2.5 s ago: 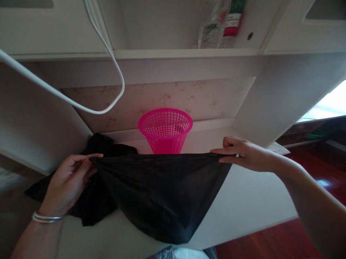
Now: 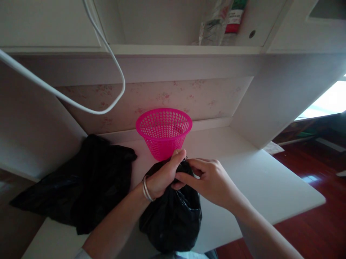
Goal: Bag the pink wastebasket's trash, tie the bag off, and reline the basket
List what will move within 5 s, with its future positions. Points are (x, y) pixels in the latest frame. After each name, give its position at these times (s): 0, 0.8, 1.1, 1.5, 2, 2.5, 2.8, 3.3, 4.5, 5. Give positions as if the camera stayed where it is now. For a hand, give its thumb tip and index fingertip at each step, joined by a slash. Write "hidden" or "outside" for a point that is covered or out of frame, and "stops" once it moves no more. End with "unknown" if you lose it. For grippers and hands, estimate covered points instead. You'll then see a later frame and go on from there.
filled black trash bag: (172, 214) (182, 220) (180, 208) (176, 213) (174, 212) (168, 200) (165, 199) (169, 213) (229, 157) (226, 159)
left hand: (185, 149)/(187, 167) (196, 193)/(206, 192) (174, 178)/(185, 166) (170, 168)/(178, 162) (173, 166)/(176, 171) (149, 165)/(150, 170) (140, 170)/(142, 172) (168, 173)/(167, 177) (148, 196)/(148, 198) (117, 190)/(115, 188)
right hand: (177, 173)/(187, 177) (183, 157)/(181, 165) (191, 156)/(185, 150) (174, 186)/(169, 176) (176, 178)/(173, 180) (193, 185)/(197, 199) (199, 189)/(204, 203) (166, 189)/(168, 194) (257, 135)/(257, 135) (241, 146)/(242, 144)

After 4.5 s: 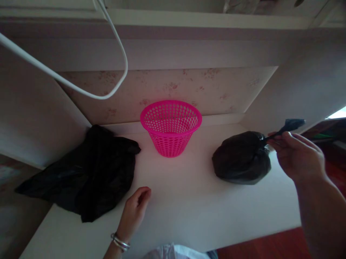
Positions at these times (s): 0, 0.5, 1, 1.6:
empty black trash bag: (89, 175) (89, 175) (90, 176) (119, 203)
left hand: (151, 192)/(151, 193) (119, 184)/(117, 181) (119, 190)/(120, 189) (157, 210)/(161, 210)
right hand: (280, 135)/(282, 136) (258, 147)/(260, 144) (265, 155)/(269, 156) (174, 169)/(175, 164)

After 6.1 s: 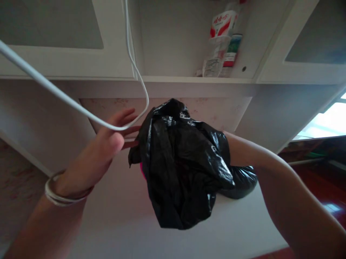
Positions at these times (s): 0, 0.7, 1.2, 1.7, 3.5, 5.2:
empty black trash bag: (181, 164) (180, 154) (183, 154) (178, 161) (177, 177) (178, 172)
pink plastic wastebasket: hidden (183, 194) (183, 194) (183, 194) (176, 148) (177, 157)
left hand: (112, 129)/(129, 110) (148, 151)/(151, 138) (158, 148)/(161, 147) (167, 152)/(166, 149) unknown
right hand: (202, 157)/(194, 151) (209, 150)/(198, 145) (219, 135)/(211, 123) (211, 145)/(200, 139) (218, 162)/(219, 159) (211, 144)/(207, 143)

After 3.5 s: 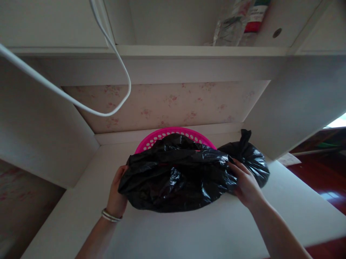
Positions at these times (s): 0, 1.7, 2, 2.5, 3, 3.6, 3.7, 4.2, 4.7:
empty black trash bag: (177, 176) (178, 173) (181, 175) (179, 177) (175, 170) (166, 177) (164, 177) (162, 178) (168, 193)
pink plastic wastebasket: (176, 144) (176, 162) (176, 162) (176, 162) (176, 162) (176, 162) (176, 162) (162, 170) (165, 183)
right hand: (226, 162)/(227, 157) (219, 140)/(214, 138) (219, 164)/(213, 152) (212, 163)/(204, 147) (185, 213)/(176, 189) (202, 145)/(196, 142) (191, 138)/(185, 135) (183, 131)/(182, 135) (181, 138)/(175, 137)

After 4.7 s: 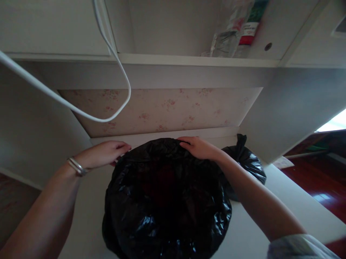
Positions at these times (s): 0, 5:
empty black trash bag: (168, 200) (163, 176)
pink plastic wastebasket: (165, 191) (163, 172)
left hand: (136, 147)/(136, 154) (116, 195)/(120, 189)
right hand: (180, 143)/(174, 142) (210, 173)/(212, 162)

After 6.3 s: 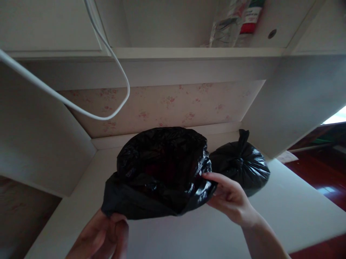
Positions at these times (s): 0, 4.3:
empty black trash bag: (161, 174) outside
right hand: (206, 198)/(202, 175) (148, 176)/(145, 165)

